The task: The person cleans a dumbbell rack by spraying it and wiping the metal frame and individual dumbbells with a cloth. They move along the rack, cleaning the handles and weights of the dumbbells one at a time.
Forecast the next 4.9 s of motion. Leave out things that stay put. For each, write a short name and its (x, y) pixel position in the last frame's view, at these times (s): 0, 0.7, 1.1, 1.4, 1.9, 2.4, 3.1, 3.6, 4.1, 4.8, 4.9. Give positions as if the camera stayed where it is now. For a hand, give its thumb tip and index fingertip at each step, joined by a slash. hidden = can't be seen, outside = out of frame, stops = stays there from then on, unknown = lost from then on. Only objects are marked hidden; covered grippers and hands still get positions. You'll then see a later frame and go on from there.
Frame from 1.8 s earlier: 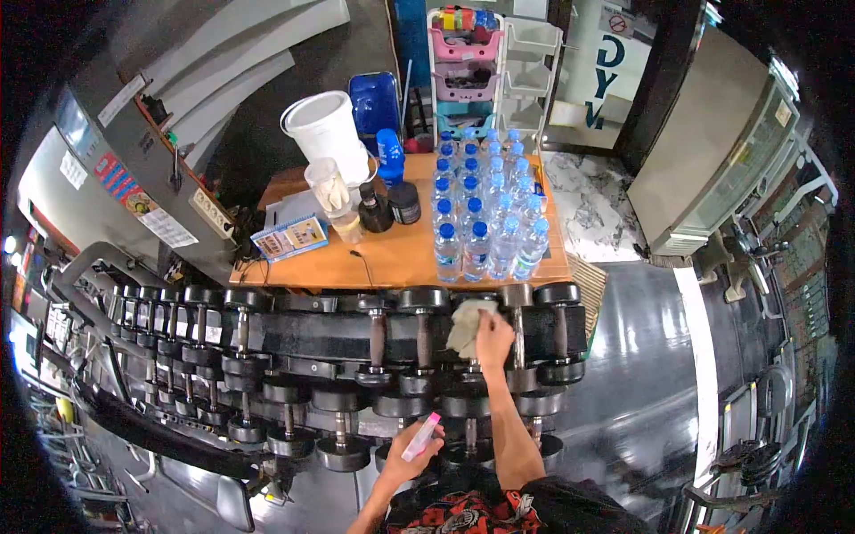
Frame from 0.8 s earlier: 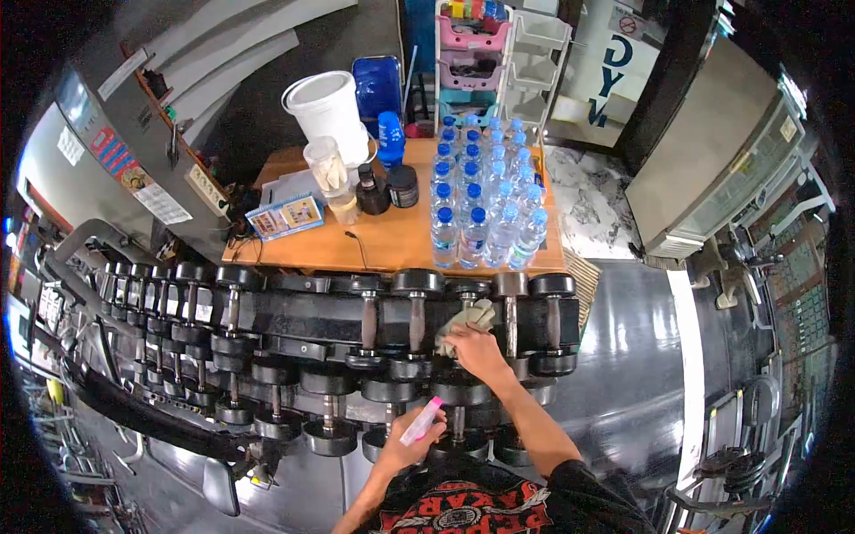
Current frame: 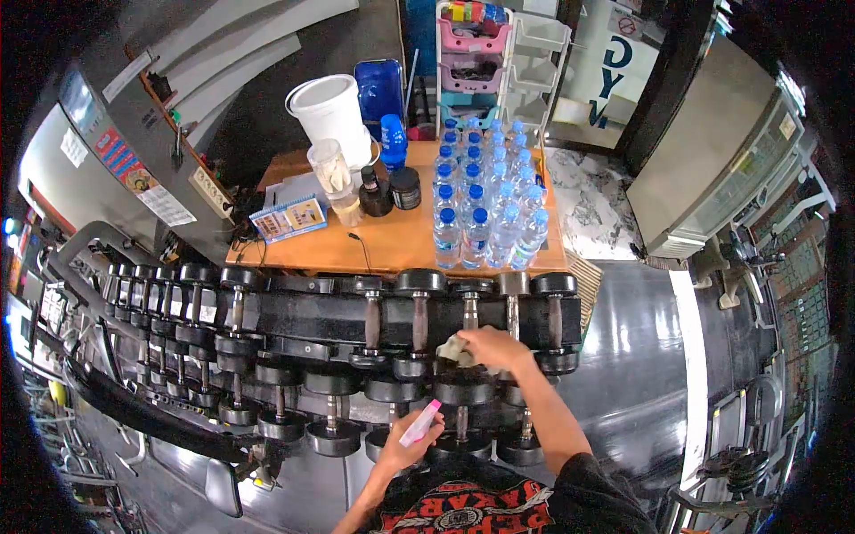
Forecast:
beige cleaning cloth: (456, 350) (446, 347) (468, 372) (475, 406) (468, 378) (469, 364) (477, 436) (465, 475) (460, 492) (537, 501) (550, 495)
clear spray bottle with pink and white nozzle: (419, 426) (426, 431) (420, 437) (420, 442) (421, 458) (407, 484) (405, 516) outside outside (440, 533) (454, 528)
left hand: (441, 427)/(440, 419) (446, 434)/(445, 426) (441, 438)/(440, 431) (442, 444)/(441, 437) (443, 461)/(441, 453) (430, 485)/(428, 477) (427, 518)/(426, 509) outside/(443, 528) outside outside/(457, 524) (475, 528)/(470, 519)
right hand: (468, 349)/(460, 337) (464, 354)/(458, 342) (479, 391)/(464, 380) (488, 400)/(485, 387) (479, 376)/(472, 370) (462, 385)/(450, 367) (492, 433)/(484, 424) (469, 493)/(452, 480) (469, 506)/(449, 504) (564, 502)/(547, 487) (578, 495)/(560, 481)

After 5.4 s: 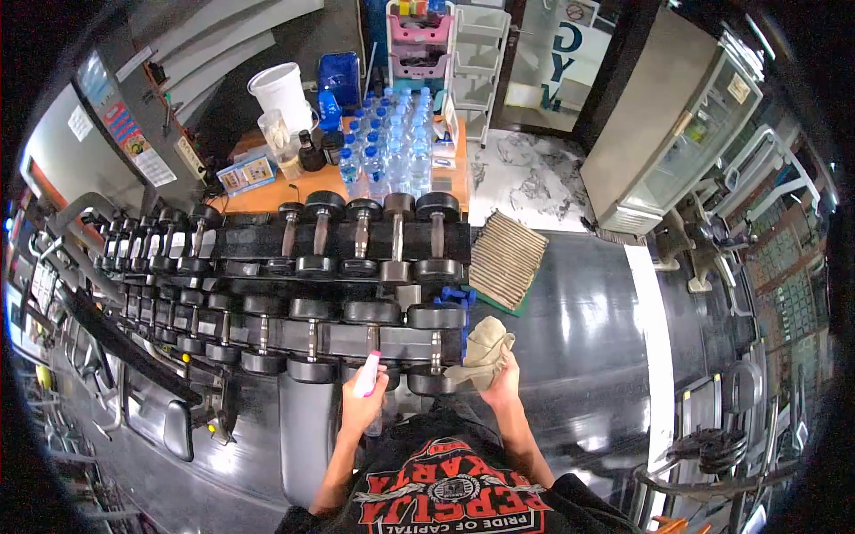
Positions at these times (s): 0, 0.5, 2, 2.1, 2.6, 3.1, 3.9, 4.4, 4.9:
beige cleaning cloth: (484, 352) (473, 322) (435, 208) (406, 183) (398, 187) (392, 202) (395, 179) (375, 205) (386, 194)
clear spray bottle with pink and white nozzle: (366, 379) (356, 309) (369, 212) (365, 217) (359, 260) (357, 262) (357, 263) (352, 265) (351, 269)
left hand: (386, 376)/(384, 368) (376, 305)/(375, 297) (384, 209)/(383, 210) (379, 214)/(378, 212) (376, 257)/(376, 256) (373, 259)/(375, 258) (372, 262)/(375, 258) (369, 265)/(369, 258) (365, 267)/(367, 263)
right hand: (504, 344)/(487, 333) (496, 312)/(476, 306) (436, 221)/(444, 208) (410, 202)/(409, 179) (407, 194)/(405, 177) (397, 219)/(386, 204) (403, 186)/(404, 174) (381, 218)/(383, 204) (396, 192)/(391, 186)

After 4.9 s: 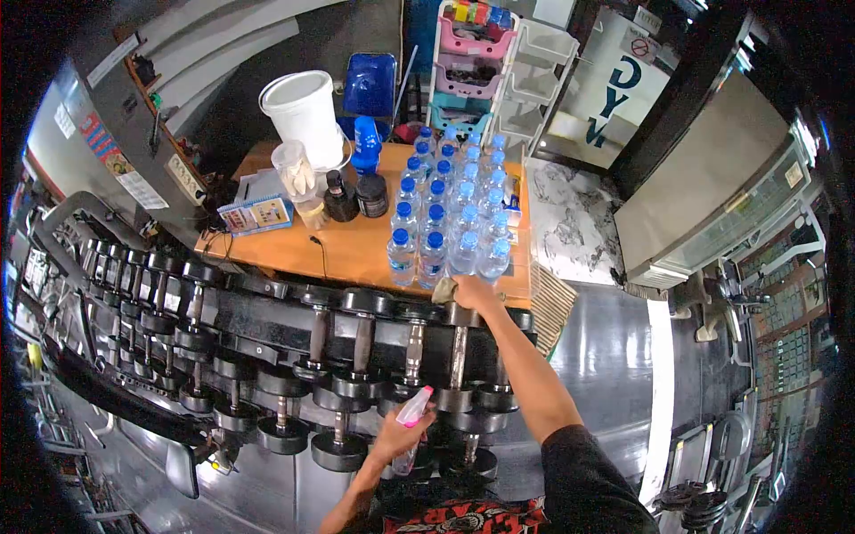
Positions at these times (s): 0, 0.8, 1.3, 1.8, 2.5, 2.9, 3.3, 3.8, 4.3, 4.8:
beige cleaning cloth: (445, 290) (452, 300) (460, 356) (472, 339) (469, 347) (448, 379) (511, 404) (532, 419) (450, 401) (471, 396)
clear spray bottle with pink and white nozzle: (413, 413) (422, 415) (416, 421) (409, 431) (396, 431) (401, 437) (419, 437) (437, 431) (407, 430) (402, 430)
left hand: (431, 415)/(430, 403) (441, 419)/(440, 407) (436, 426)/(435, 416) (428, 436)/(428, 428) (416, 439)/(416, 430) (420, 441)/(419, 432) (433, 440)/(429, 436) (446, 433)/(443, 426) (420, 431)/(419, 425) (415, 435)/(413, 429)
right hand: (459, 291)/(451, 277) (471, 299)/(458, 284) (474, 371)/(466, 352) (483, 354)/(485, 334) (485, 359)/(481, 341) (459, 394)/(447, 379) (531, 411)/(528, 398) (557, 423)/(547, 407) (457, 419)/(443, 401) (475, 417)/(484, 391)

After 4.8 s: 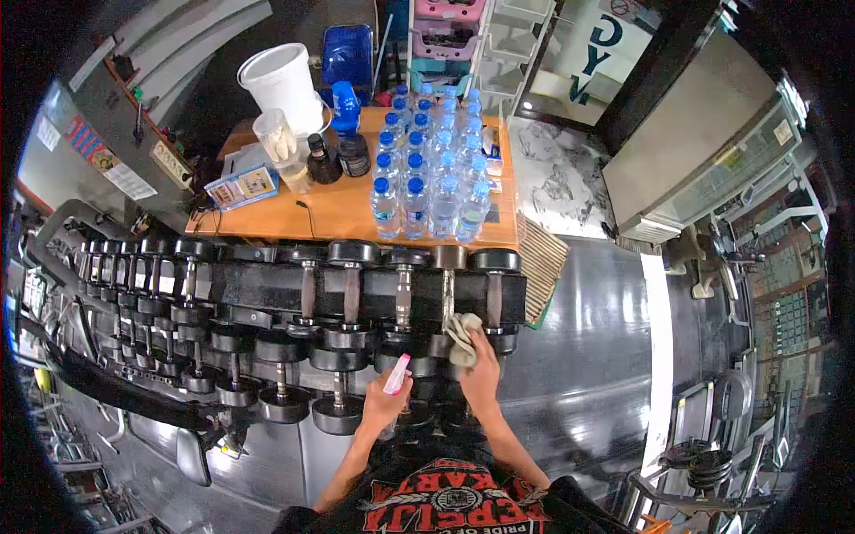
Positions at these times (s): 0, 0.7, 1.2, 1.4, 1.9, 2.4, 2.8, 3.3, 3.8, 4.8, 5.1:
beige cleaning cloth: (462, 338) (434, 337) (437, 361) (440, 342) (442, 287) (441, 321) (453, 324) (442, 344) (440, 361) (429, 377) (420, 345)
clear spray bottle with pink and white nozzle: (395, 378) (382, 378) (375, 379) (378, 380) (371, 383) (366, 388) (366, 381) (376, 388) (388, 417) (415, 476) (415, 485)
left hand: (409, 382)/(406, 377) (396, 380)/(394, 375) (388, 381)/(386, 376) (391, 383)/(388, 377) (384, 385)/(381, 377) (378, 389)/(375, 381) (379, 383)/(376, 377) (389, 391)/(386, 384) (403, 419)/(400, 412) (433, 475)/(429, 468) (433, 484)/(427, 478)
right hand: (468, 360)/(474, 331) (440, 350)/(429, 337) (449, 376)/(436, 366) (437, 361)/(425, 352) (455, 307)/(436, 289) (459, 321)/(445, 315) (471, 327)/(463, 315) (447, 363)/(433, 345) (453, 356)/(449, 349) (439, 377)/(435, 368) (443, 347)/(439, 339)

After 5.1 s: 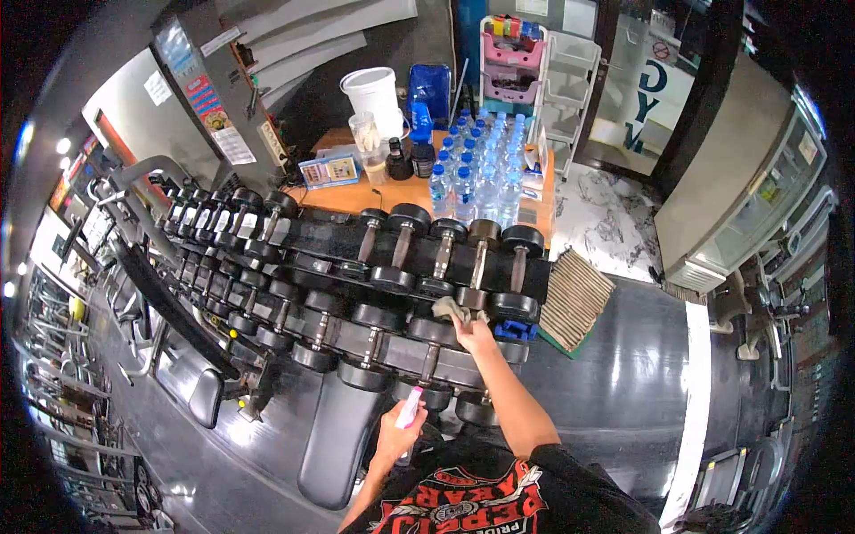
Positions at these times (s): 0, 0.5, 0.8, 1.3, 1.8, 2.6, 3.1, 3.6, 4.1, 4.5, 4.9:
beige cleaning cloth: (450, 310) (507, 348) (539, 366) (530, 369) (528, 352) (579, 320) (581, 266) (528, 232) (524, 223) (529, 229) (529, 230)
clear spray bottle with pink and white nozzle: (407, 410) (433, 382) (443, 370) (443, 334) (447, 270) (498, 240) (502, 242) (483, 274) stops
left hand: (425, 413)/(422, 407) (450, 384)/(449, 377) (463, 372)/(465, 366) (462, 340)/(463, 333) (466, 274)/(468, 271) (511, 243)/(512, 242) (513, 244)/(513, 244) (498, 278)/(498, 276) (494, 288)/(494, 285) (502, 283)/(503, 277) (496, 283)/(495, 279)
right hand: (471, 315)/(468, 306) (519, 352)/(516, 343) (555, 369)/(549, 358) (547, 373)/(540, 362) (544, 358)/(537, 346) (596, 322)/(591, 315) (588, 271)/(589, 267) (537, 253)/(528, 231) (512, 234)/(508, 225) (533, 244)/(526, 232) (540, 230)/(537, 227)

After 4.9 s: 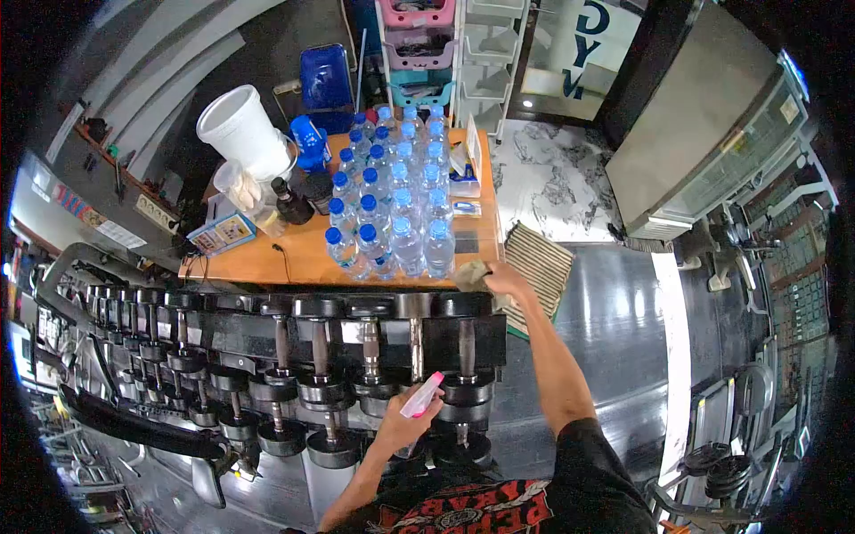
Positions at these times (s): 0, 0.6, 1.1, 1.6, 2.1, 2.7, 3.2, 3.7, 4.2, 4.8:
beige cleaning cloth: (472, 276) (442, 280) (483, 328) (492, 334) (431, 351) (447, 323) (518, 339) (479, 324) (457, 308) (479, 297)
clear spray bottle with pink and white nozzle: (421, 399) (429, 408) (422, 414) (402, 430) (391, 439) (386, 448) (388, 449) (391, 451) (392, 456) (397, 449)
left hand: (441, 404)/(439, 395) (447, 413)/(445, 400) (439, 418)/(438, 407) (422, 434)/(422, 425) (412, 443)/(412, 434) (407, 453)/(406, 442) (408, 452)/(407, 443) (411, 456)/(409, 446) (413, 460)/(413, 450) (417, 453)/(416, 444)
right hand: (487, 276)/(481, 268) (459, 279)/(448, 274) (497, 351)/(480, 336) (499, 328)/(493, 323) (449, 352)/(443, 341) (463, 321)/(458, 315) (520, 340)/(522, 329) (478, 334)/(485, 316) (474, 328)/(455, 313) (493, 320)/(489, 294)

